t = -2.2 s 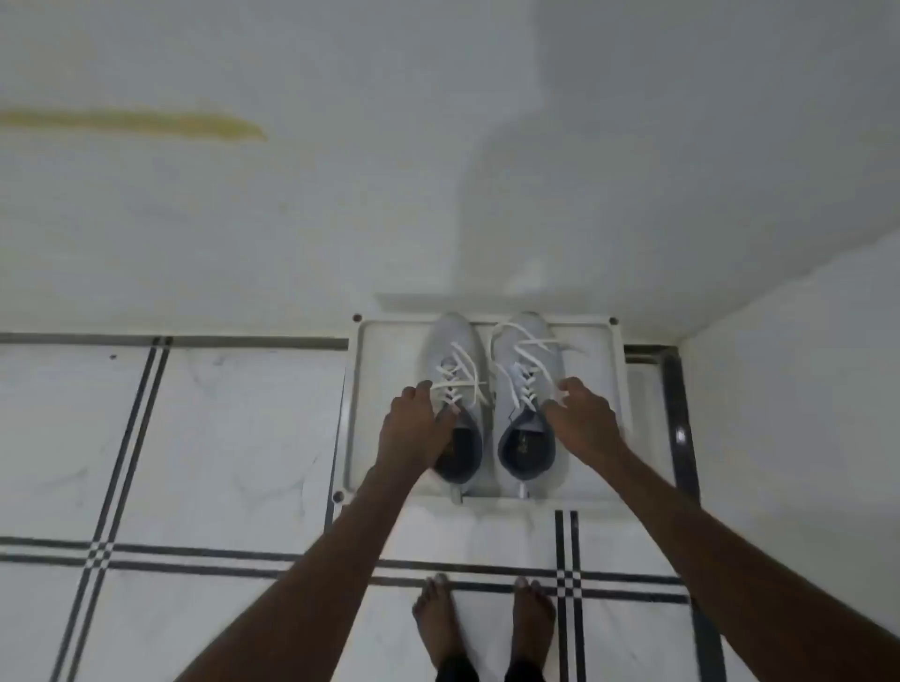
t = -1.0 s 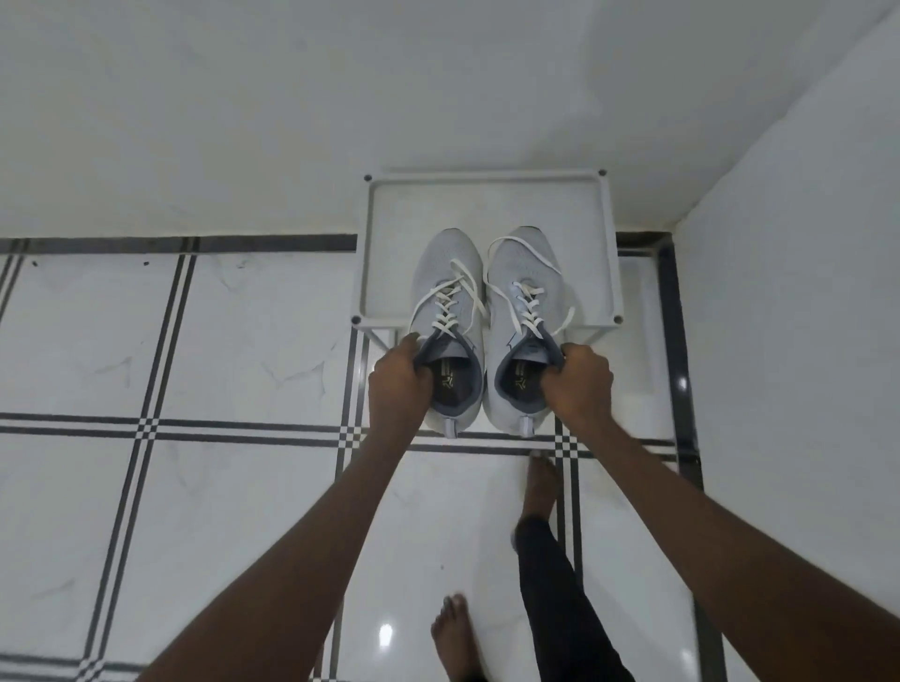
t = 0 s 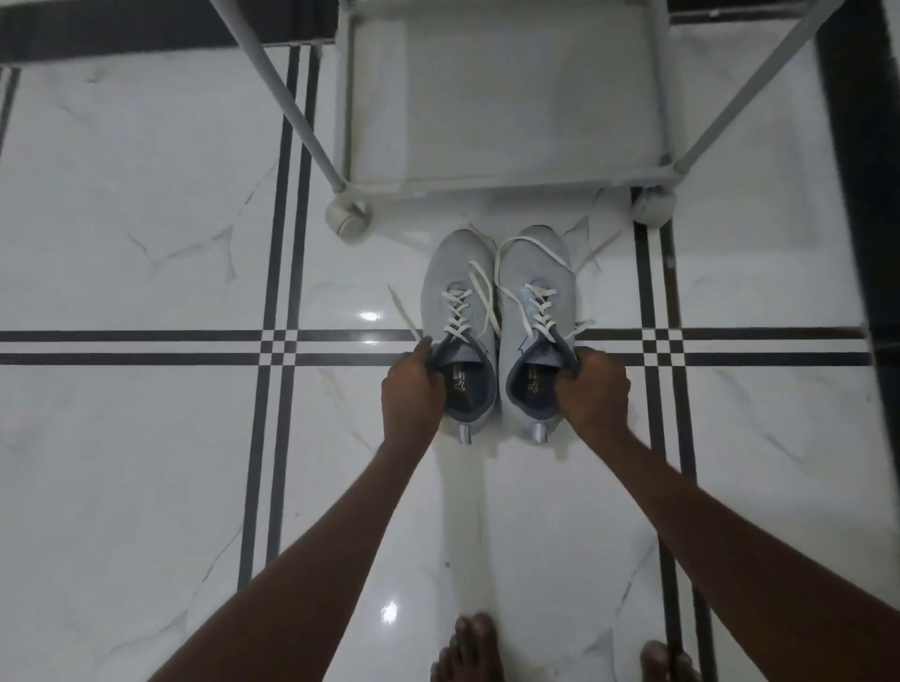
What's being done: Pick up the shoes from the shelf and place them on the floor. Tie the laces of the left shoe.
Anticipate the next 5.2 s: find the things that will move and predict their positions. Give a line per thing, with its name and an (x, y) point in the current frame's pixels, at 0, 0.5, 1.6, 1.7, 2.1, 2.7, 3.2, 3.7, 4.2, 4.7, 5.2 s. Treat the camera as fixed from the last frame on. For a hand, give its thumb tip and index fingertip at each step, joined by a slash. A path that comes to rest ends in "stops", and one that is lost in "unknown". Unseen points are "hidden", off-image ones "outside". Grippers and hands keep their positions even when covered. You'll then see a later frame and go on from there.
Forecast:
grey sneaker with white laces: (460, 332) (462, 322) (388, 360) (387, 360) (386, 360) (385, 364) (382, 367) (381, 372) (382, 374) (381, 375) (384, 363)
grey sneaker with white laces: (537, 330) (535, 314) (531, 302) stops
left hand: (426, 376)/(431, 342) (465, 326)/(434, 321) (368, 366)/(359, 364) (363, 363)/(353, 361) (343, 337)/(335, 347) (355, 377)/(352, 378) (310, 354)/(292, 359) (330, 305)/(346, 308) (366, 312)/(367, 329) (354, 318)/(352, 320) (326, 367)/(313, 374)
right hand: (571, 376)/(570, 378) (555, 310)/(579, 303) (426, 339)/(431, 341) (425, 334)/(436, 332) (423, 338)/(441, 341) (418, 350)/(413, 351) (423, 312)/(435, 301) (394, 290)/(391, 304) (383, 289)/(368, 304) (373, 318)/(360, 324) (445, 286)/(455, 275)

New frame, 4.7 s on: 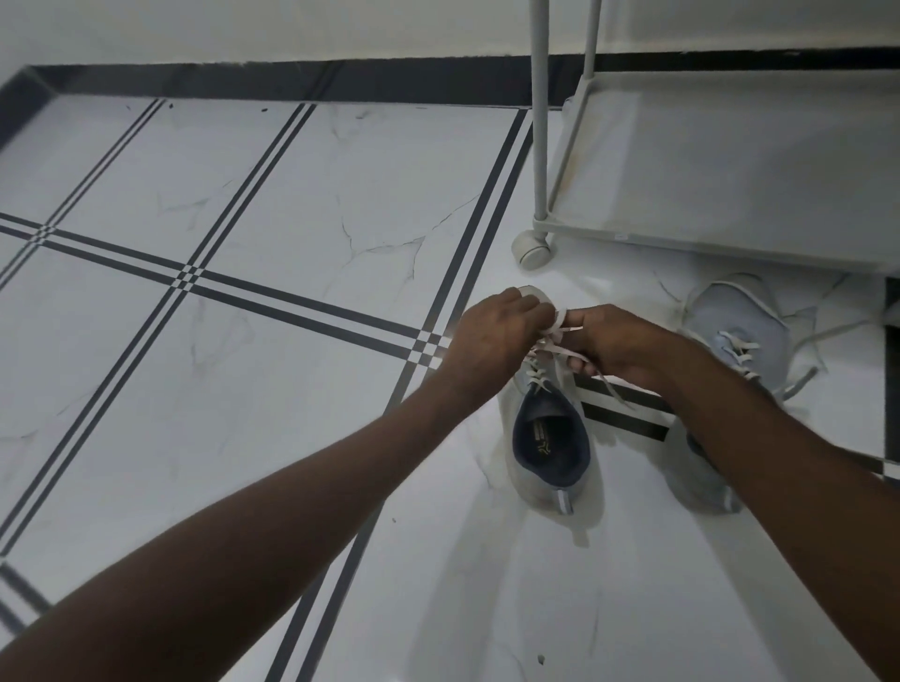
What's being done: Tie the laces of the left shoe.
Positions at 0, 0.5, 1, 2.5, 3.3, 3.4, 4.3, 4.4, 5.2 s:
left hand: (534, 330)/(533, 331) (482, 374)/(463, 380) (538, 392)/(525, 381) (536, 344)/(535, 355) (527, 364)/(535, 372) (537, 361)/(544, 373) (541, 363)/(530, 360) (524, 360)/(517, 364) (517, 399)/(504, 393)
right hand: (551, 338)/(536, 339) (635, 328)/(648, 320) (556, 384)/(553, 376) (544, 362)/(545, 363) (534, 366)/(533, 350) (534, 368)/(533, 352) (556, 367)/(543, 368) (564, 366)/(557, 367) (562, 348)/(564, 347)

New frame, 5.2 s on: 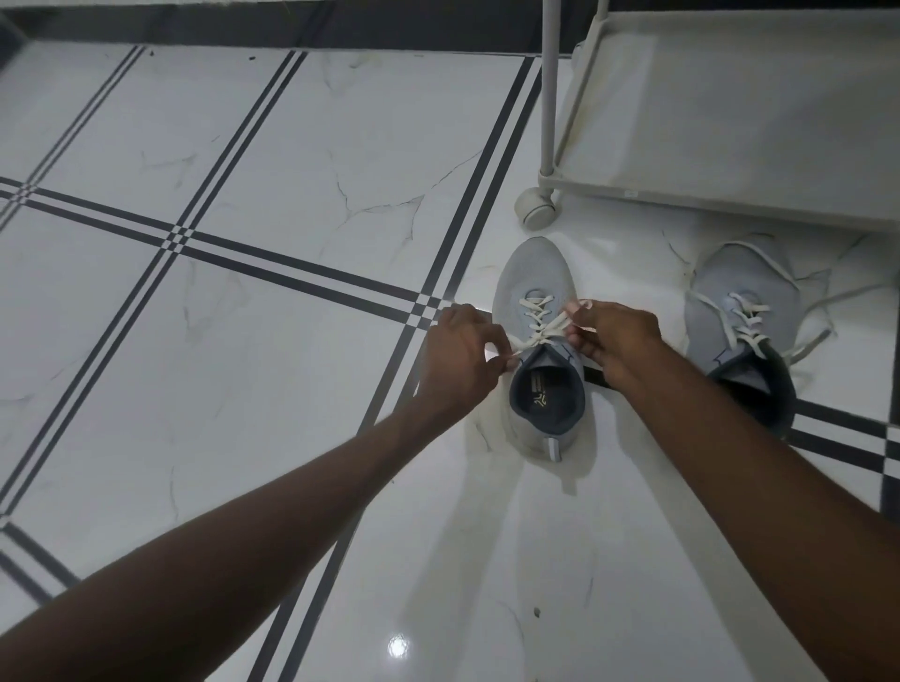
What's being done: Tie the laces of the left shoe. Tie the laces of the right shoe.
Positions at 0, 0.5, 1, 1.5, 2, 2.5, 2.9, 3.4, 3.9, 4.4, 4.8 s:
grey sneaker with white laces: (541, 346) (541, 346) (540, 354) (547, 358) (567, 352) stops
grey sneaker with white laces: (741, 342) (741, 342) (741, 342) (741, 342) (759, 355) (744, 373) (747, 373) (737, 373) (774, 370) (777, 372) (769, 372)
left hand: (518, 361)/(505, 356) (499, 352)/(502, 364) (474, 378)/(483, 399) (559, 323)/(533, 299) (720, 341)/(748, 332) (664, 352)/(673, 355) (656, 307)/(644, 319) (683, 358)/(670, 366) (821, 332)/(818, 346) (793, 298)/(777, 308) (782, 296)/(777, 295)
right hand: (566, 309)/(568, 309) (579, 314)/(571, 313) (598, 336)/(586, 330) (594, 297)/(588, 298) (808, 347)/(789, 349) (821, 391)/(813, 400) (840, 360)/(844, 393) (782, 392)/(783, 403) (847, 278)/(839, 282) (816, 329)/(829, 354) (799, 308)/(772, 299)

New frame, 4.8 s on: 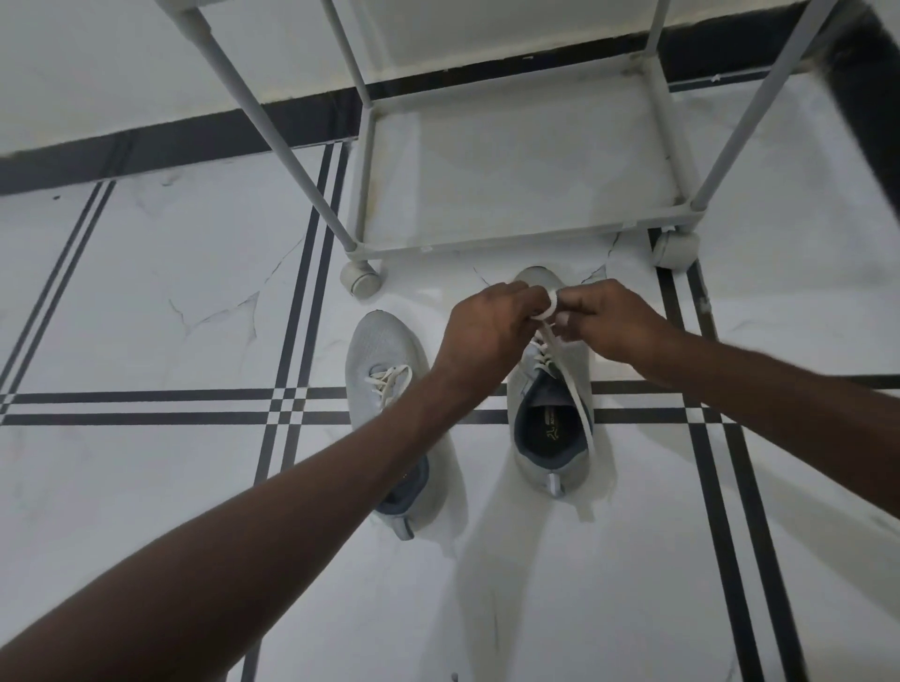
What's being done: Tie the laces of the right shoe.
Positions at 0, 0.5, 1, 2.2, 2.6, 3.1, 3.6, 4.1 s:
grey sneaker with white laces: (548, 380) (549, 378) (548, 379) (549, 387) (545, 388) (552, 385) (550, 382) (543, 398)
left hand: (535, 315)/(534, 314) (532, 324)/(521, 329) (473, 378)/(459, 378) (488, 404)/(505, 400) (495, 408)/(492, 410) (501, 400)/(497, 412) (518, 385)/(531, 379) (524, 364)/(533, 369)
right hand: (556, 318)/(538, 316) (568, 318)/(580, 327) (675, 362)/(696, 350) (592, 398)/(581, 387) (608, 391)/(587, 386) (598, 399)/(595, 394) (561, 375)/(559, 378) (539, 365)/(541, 364)

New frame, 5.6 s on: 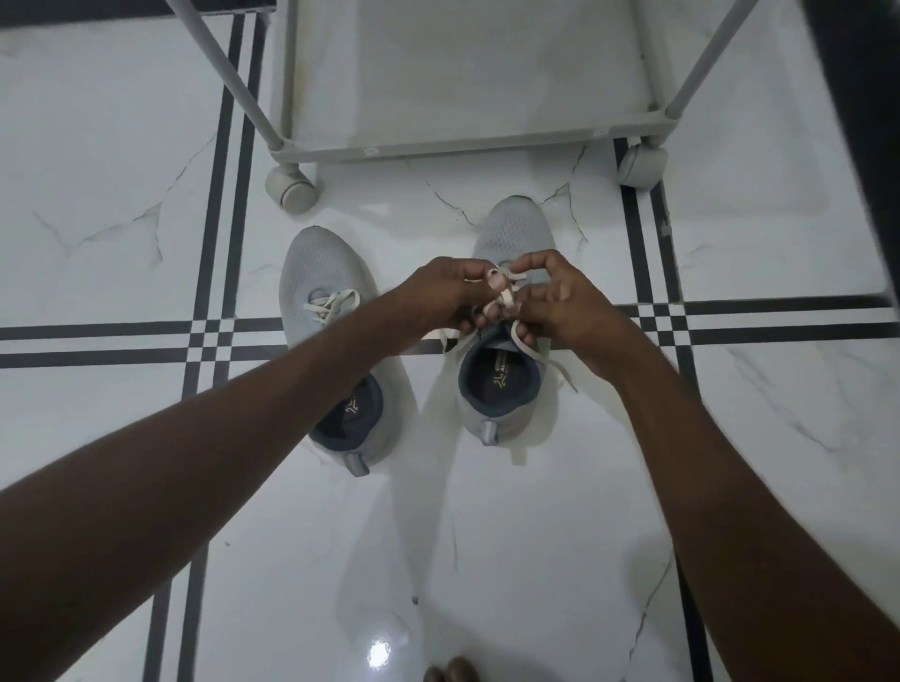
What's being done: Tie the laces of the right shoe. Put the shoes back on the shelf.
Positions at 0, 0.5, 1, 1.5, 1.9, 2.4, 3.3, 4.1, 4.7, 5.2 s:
grey sneaker with white laces: (332, 342) (332, 342) (332, 342) (332, 342) (332, 342) (332, 342) (332, 342) (362, 326) hidden hidden
grey sneaker with white laces: (505, 319) (507, 315) (507, 312) (505, 310) (506, 311) (495, 307) (489, 311) (457, 303) hidden hidden
left hand: (503, 286)/(505, 297) (504, 292)/(483, 287) (489, 285)/(476, 287) (473, 323)/(463, 319) (465, 320)/(466, 318) (443, 323)/(449, 332) (393, 306)/(379, 296) (338, 378)/(335, 358) unknown
right hand: (507, 311)/(511, 274) (518, 288)/(498, 286) (527, 295)/(529, 289) (530, 275)/(535, 278) (538, 279)/(531, 278) (536, 278)/(535, 286) (536, 271)/(567, 268) (490, 345)/(487, 311) unknown

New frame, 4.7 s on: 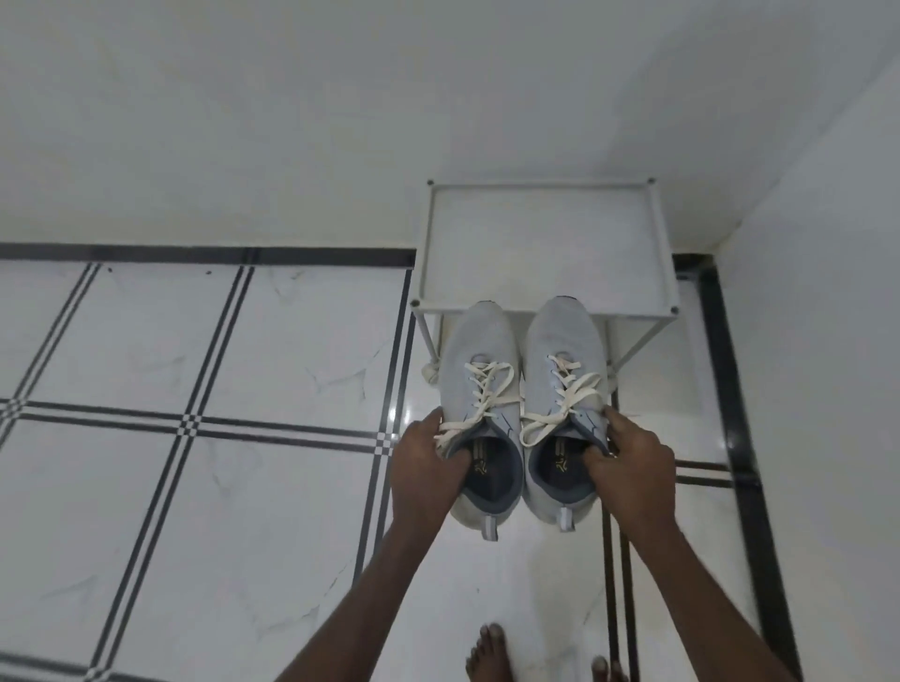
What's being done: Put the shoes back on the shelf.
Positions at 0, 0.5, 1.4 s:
grey sneaker with white laces: (481, 415) (525, 208) (523, 219)
grey sneaker with white laces: (565, 411) (609, 214) (577, 219)
left hand: (461, 454)/(458, 432) (501, 238)/(495, 241) (513, 238)/(501, 233)
right hand: (594, 454)/(596, 413) (636, 247)/(644, 230) (584, 240)/(595, 232)

